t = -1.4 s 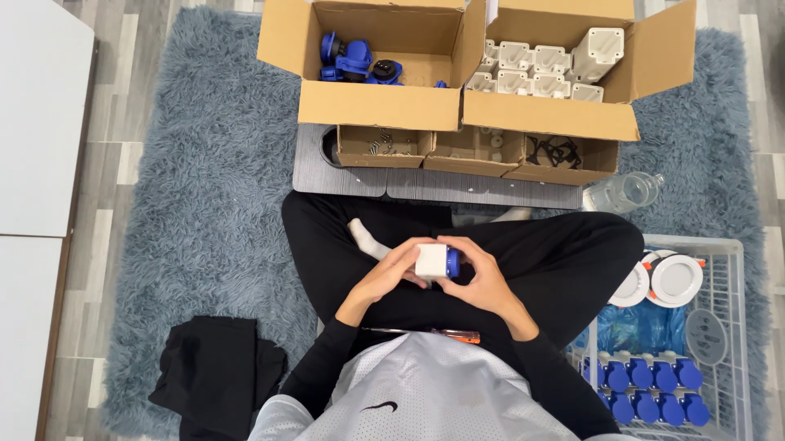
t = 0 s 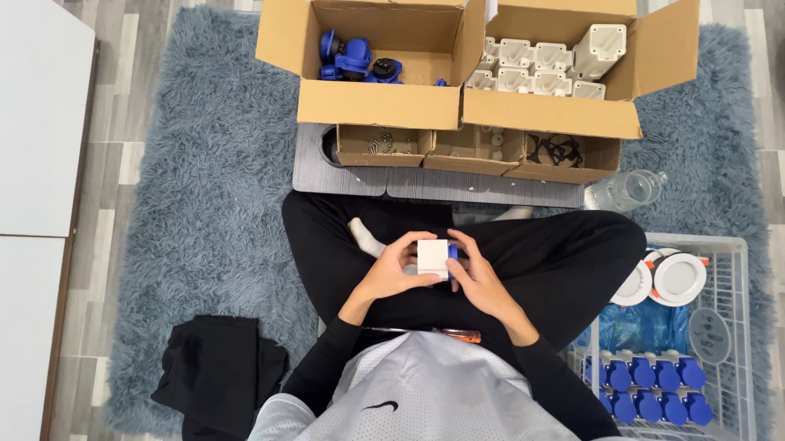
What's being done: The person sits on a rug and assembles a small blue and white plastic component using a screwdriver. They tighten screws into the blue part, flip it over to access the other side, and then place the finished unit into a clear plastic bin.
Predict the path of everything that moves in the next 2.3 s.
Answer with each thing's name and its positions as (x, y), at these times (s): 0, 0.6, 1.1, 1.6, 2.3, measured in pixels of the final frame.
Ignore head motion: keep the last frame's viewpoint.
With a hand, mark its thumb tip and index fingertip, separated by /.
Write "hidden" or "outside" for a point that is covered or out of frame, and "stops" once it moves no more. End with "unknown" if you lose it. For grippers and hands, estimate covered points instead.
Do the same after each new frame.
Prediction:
blue and white plastic socket unit: (437, 260) (435, 262) (442, 259) (455, 265) outside
left hand: (439, 281)/(436, 236) (430, 260)/(437, 238) (442, 286)/(439, 239) (454, 294)/(450, 239) (422, 236)/(417, 218)
right hand: (448, 263)/(448, 233) (439, 282)/(444, 243) (445, 272)/(448, 236) (453, 283)/(457, 246) (781, 275)/outside

